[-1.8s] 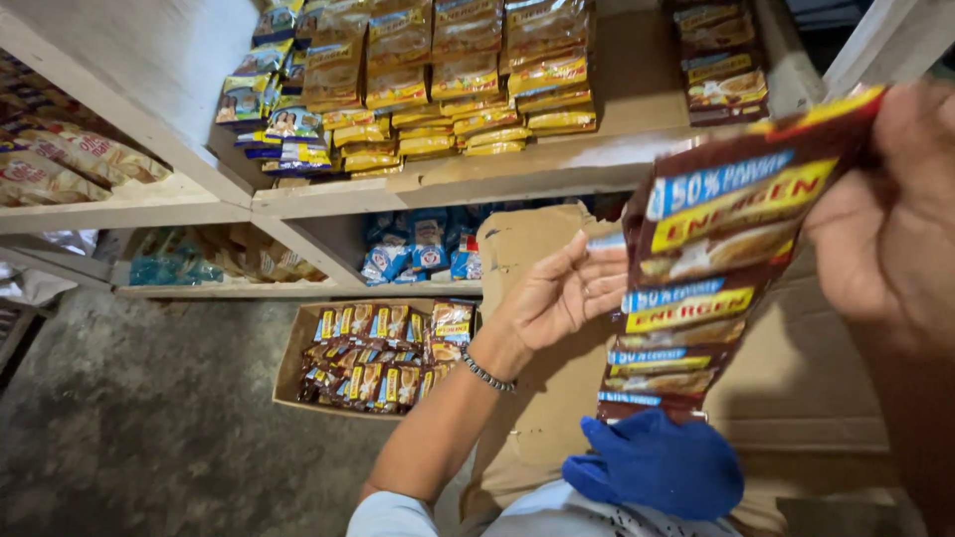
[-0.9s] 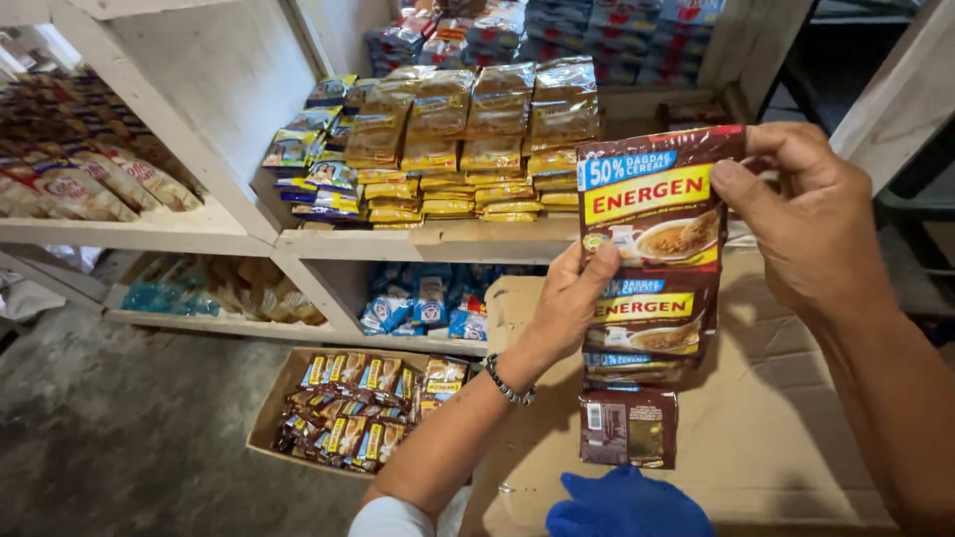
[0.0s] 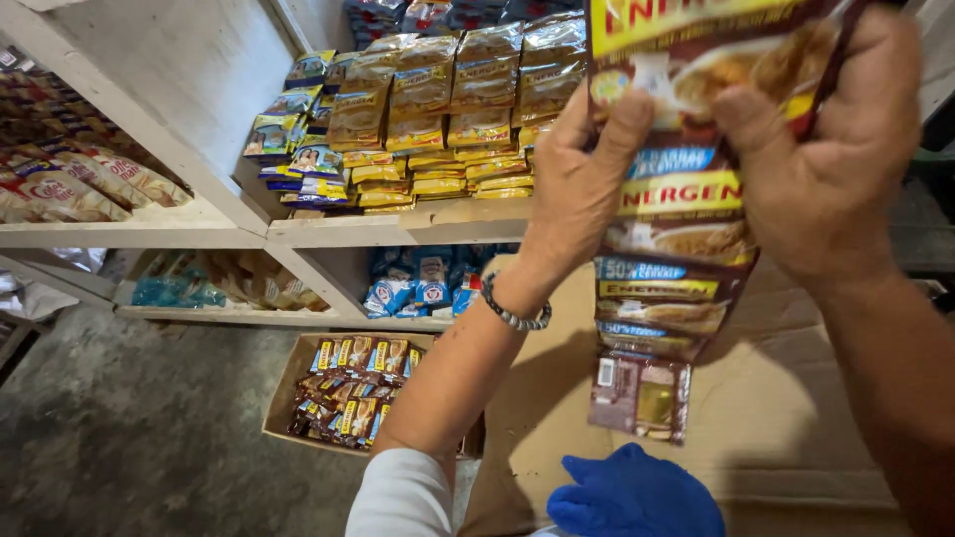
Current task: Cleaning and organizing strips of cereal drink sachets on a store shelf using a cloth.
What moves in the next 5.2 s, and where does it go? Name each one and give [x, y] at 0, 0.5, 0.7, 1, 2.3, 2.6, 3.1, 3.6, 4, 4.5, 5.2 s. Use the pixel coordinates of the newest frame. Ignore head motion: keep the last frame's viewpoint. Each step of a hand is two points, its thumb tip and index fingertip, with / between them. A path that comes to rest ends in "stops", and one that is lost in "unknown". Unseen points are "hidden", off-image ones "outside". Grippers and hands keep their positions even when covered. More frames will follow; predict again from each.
brown Energen sachet strip: [683, 201] [678, 210] [676, 210] [657, 198] [659, 220] [650, 204] [706, 196] [745, 191] [733, 164] [731, 173] [693, 282]
left hand: [634, 116]/[657, 96] [619, 138]/[638, 118] [599, 129]/[626, 100] [586, 109]/[614, 97] [637, 127]/[637, 70] [621, 44]/[619, 32] [658, 251]/[661, 208] [639, 346]/[650, 336] [640, 299]/[663, 258] [642, 273]/[663, 258] [640, 287]/[646, 252]
right hand: [729, 88]/[800, 24] [735, 5]/[802, 12] [718, 6]/[769, 23] [696, 21]/[723, 30] [762, 33]/outside [726, 48]/[749, 7] outside/[781, 4] outside outside [839, 6]/outside [784, 110]/[795, 75]

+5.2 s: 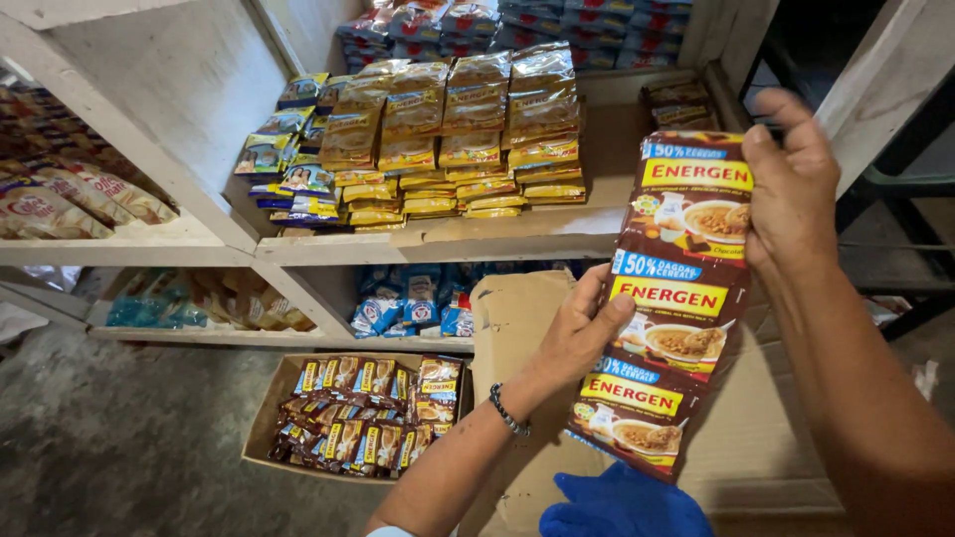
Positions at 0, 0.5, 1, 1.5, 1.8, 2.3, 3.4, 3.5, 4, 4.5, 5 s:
brown Energen sachet strip: [675, 298] [644, 286] [624, 288] [565, 285] [556, 278] [679, 200] [624, 127] [619, 124] [622, 123] stops
left hand: [625, 303]/[630, 269] [602, 242]/[605, 206] [580, 251]/[574, 218] [534, 268]/[535, 252] [521, 226]/[515, 212] [604, 261]/[616, 230] [625, 158]/[615, 157] [633, 160]/[615, 163] [634, 181]/[625, 169] [642, 146]/[629, 146] [631, 154]/[626, 149]
right hand: [754, 137]/[764, 106] [723, 250]/[709, 278] [622, 321]/[643, 278] [566, 313]/[615, 246] [558, 314]/[607, 241] [706, 181]/[722, 156] [643, 117]/[658, 102] [633, 143]/[651, 122] [635, 182]/[635, 171] [632, 187]/[632, 167] [626, 192]/[635, 171]

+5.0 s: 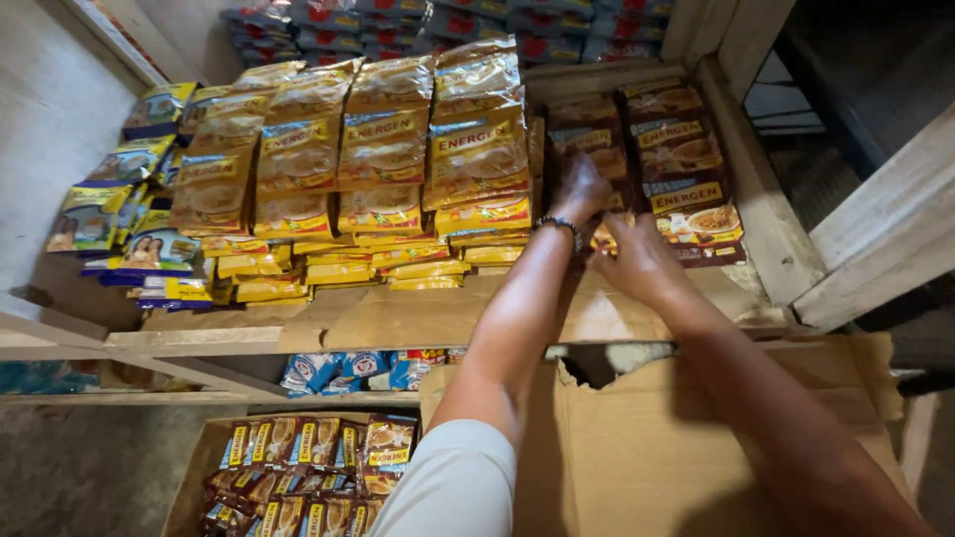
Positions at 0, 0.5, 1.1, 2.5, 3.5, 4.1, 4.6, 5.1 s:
brown Energen sachet strip: [591, 157] [587, 161] [586, 169] [487, 288] hidden hidden hidden hidden
left hand: [599, 185]/[593, 175] [610, 255]/[609, 214] [599, 254]/[610, 227] outside outside outside outside outside
right hand: [592, 258]/[603, 224] [629, 231]/[626, 215] [613, 240]/[612, 230] outside outside outside outside outside

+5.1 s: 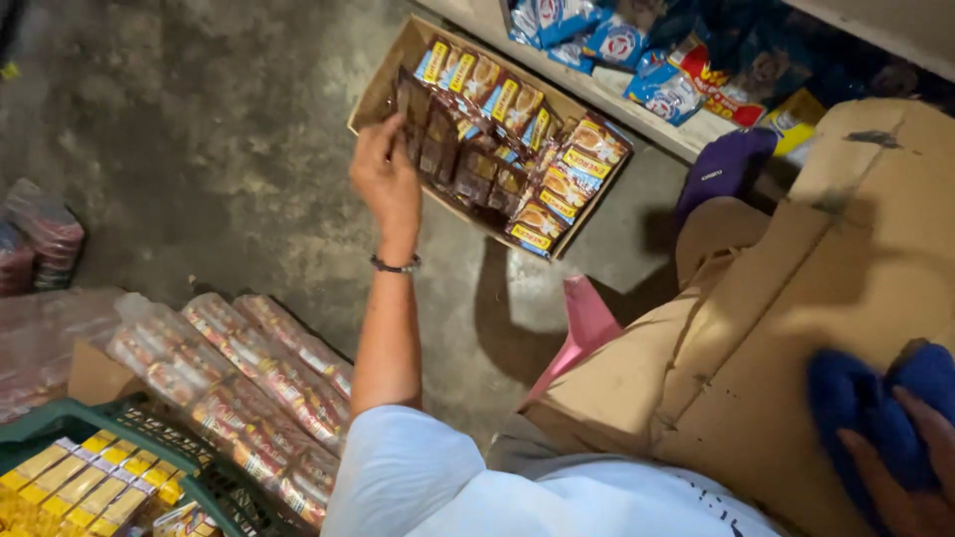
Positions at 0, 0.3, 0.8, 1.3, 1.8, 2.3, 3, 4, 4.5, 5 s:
blue cloth: [880, 425] [874, 399] [870, 425] [745, 375] [696, 375] [847, 455] [890, 514] outside outside outside
brown Energen sachet strip: [455, 154] [404, 154] [785, 374] outside [682, 312] [662, 380] hidden hidden hidden outside
left hand: [402, 143]/[406, 120] [301, 66]/[303, 35] [672, 309]/[748, 325] [643, 401]/[703, 293] [480, 231]/[547, 235] [440, 140]/[458, 120] unknown
right hand: [854, 445]/[905, 400] [840, 419]/[889, 378] [866, 444]/[873, 383] [749, 333]/[728, 279] [719, 329]/[705, 237] outside/[906, 338] [855, 492]/[809, 422] outside outside outside

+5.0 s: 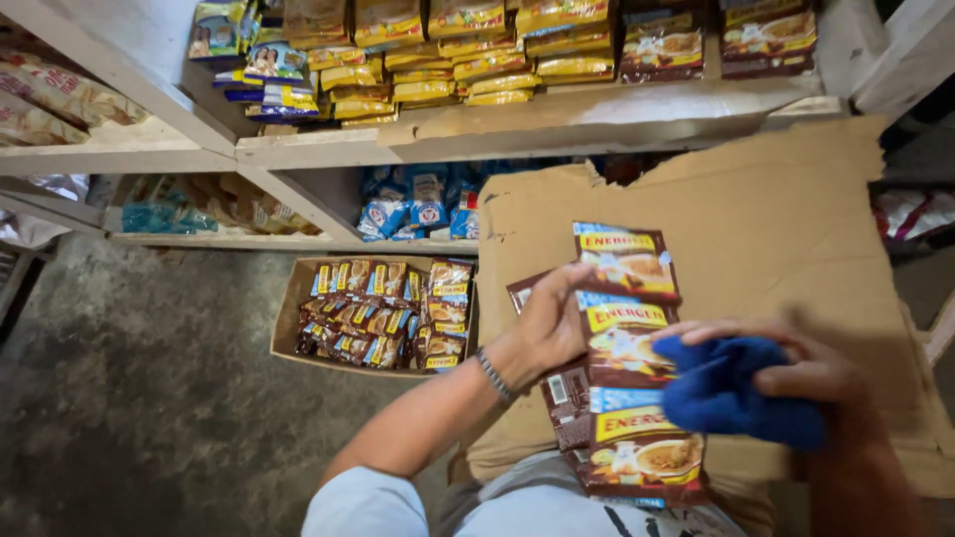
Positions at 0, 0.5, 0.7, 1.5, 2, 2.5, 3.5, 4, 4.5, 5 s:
blue cloth: [731, 391] [712, 364] [724, 317] [641, 227] [564, 294] [680, 206] [707, 200] [680, 231] [676, 295] [618, 220]
brown Energen sachet strip: [627, 365] [631, 321] [626, 323] [618, 343] [612, 369] [624, 343] [622, 345] [623, 344] [619, 338] [628, 353]
left hand: [590, 271]/[627, 267] [619, 211]/[643, 220] [618, 221]/[638, 218] [572, 220]/[635, 221] [570, 199]/[637, 182] [577, 235]/[623, 235] [573, 232]/[613, 236] [579, 228]/[619, 235] [569, 216]/[622, 205] [582, 234]/[622, 241]
right hand: [769, 392]/[694, 348] [713, 352]/[681, 330] [735, 302]/[715, 268] [628, 234]/[640, 203] [568, 307]/[557, 283] [676, 186]/[685, 163] [709, 183]/[724, 160] [673, 226]/[685, 196] [677, 312]/[675, 278] [618, 237]/[617, 209]

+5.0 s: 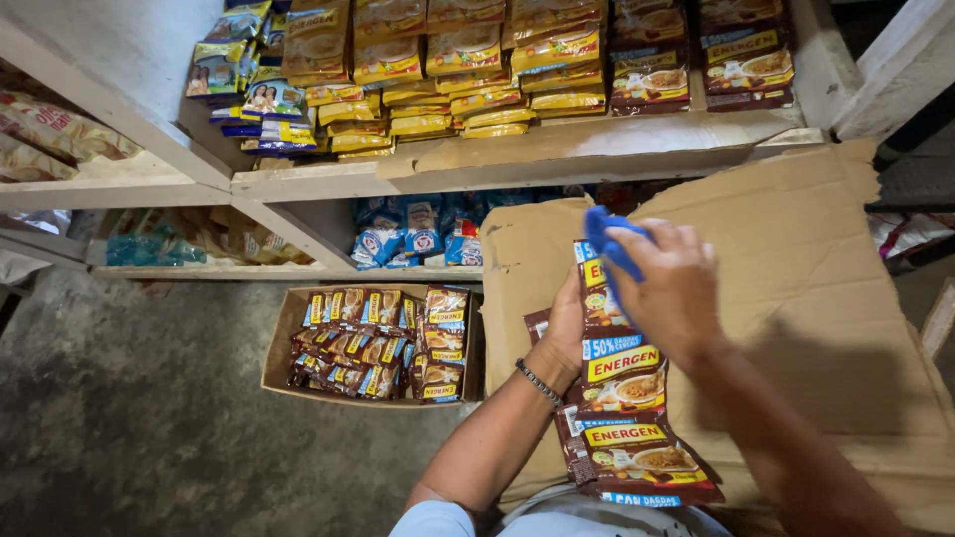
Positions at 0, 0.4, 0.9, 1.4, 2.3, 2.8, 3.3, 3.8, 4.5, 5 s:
blue cloth: [612, 246] [579, 256] [603, 244] [609, 317] [731, 286] [588, 291] [695, 272] [568, 288] [716, 239] [747, 241]
brown Energen sachet strip: [627, 376] [628, 381] [622, 372] [622, 376] [635, 342] [634, 342] [638, 326] [625, 330] [633, 359] [645, 369]
left hand: [576, 258]/[616, 265] [567, 258]/[607, 257] [548, 247]/[604, 246] [553, 240]/[616, 246] [611, 279]/[640, 278] [552, 235]/[622, 248] [569, 231]/[628, 234] [537, 233]/[610, 247] [632, 340]/[636, 327] [635, 324]/[645, 305]
right hand: [613, 262]/[610, 235] [586, 264]/[581, 240] [604, 265]/[602, 239] [614, 338]/[599, 314] [725, 286]/[745, 253] [590, 305]/[588, 278] [693, 273]/[702, 250] [566, 312]/[555, 285] [711, 228]/[726, 200] [742, 229]/[761, 199]

